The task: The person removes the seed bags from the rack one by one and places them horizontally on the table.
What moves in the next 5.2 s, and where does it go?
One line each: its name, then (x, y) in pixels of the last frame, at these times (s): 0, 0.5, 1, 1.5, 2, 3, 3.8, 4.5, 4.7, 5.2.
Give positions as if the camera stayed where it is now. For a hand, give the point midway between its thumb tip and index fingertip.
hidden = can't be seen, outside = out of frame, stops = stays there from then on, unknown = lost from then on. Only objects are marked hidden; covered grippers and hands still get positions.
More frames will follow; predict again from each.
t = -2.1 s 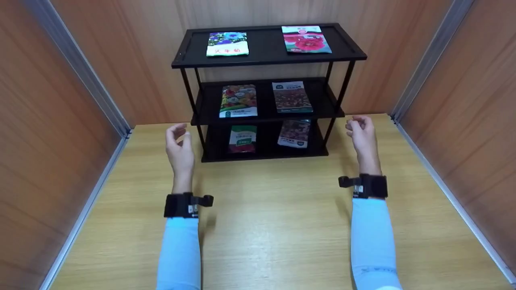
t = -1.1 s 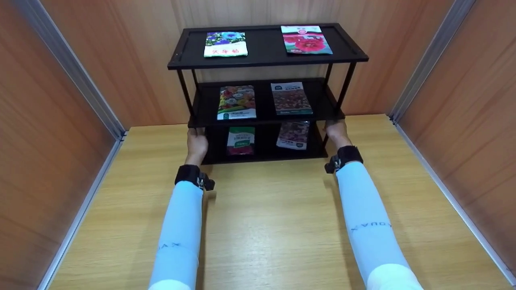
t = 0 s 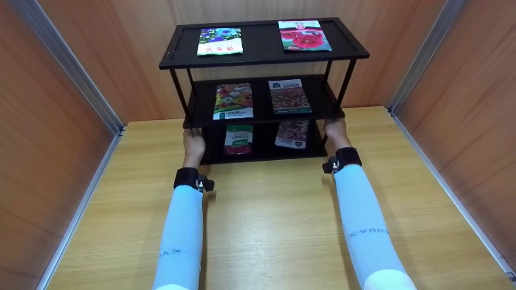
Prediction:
left hand: (190, 118) (189, 118) (188, 120) (189, 120) (189, 120) (189, 119) (196, 126) (224, 149) (230, 124) unknown
right hand: (328, 109) (326, 110) (327, 112) (327, 112) (327, 112) (328, 113) (327, 114) (295, 141) (280, 119) unknown

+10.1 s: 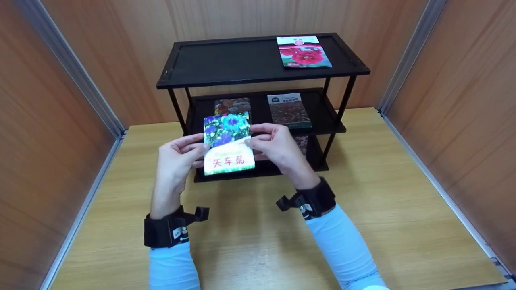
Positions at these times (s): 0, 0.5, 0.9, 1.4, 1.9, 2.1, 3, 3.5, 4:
blue cornflower seed packet: (228, 143) (219, 150) (209, 155) (204, 160) (199, 164) (194, 168) (190, 182) (192, 189) (192, 196)
left hand: (202, 141) (201, 151) (193, 157) (184, 164) (174, 169) (170, 172) (167, 187) (169, 194) (170, 202)
right hand: (243, 136) (239, 151) (232, 157) (222, 164) (213, 169) (209, 174) (202, 186) (203, 192) (203, 198)

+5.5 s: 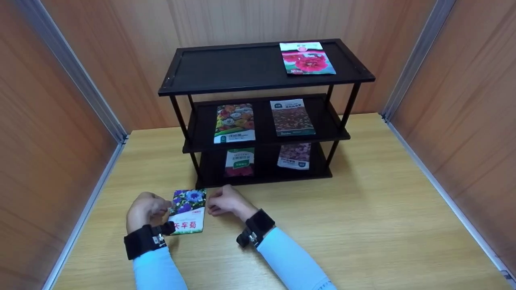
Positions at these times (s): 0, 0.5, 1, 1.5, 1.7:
left hand: (164, 206) (165, 186) (177, 169) (242, 140) unknown
right hand: (204, 203) (203, 194) (210, 178) (265, 131) unknown

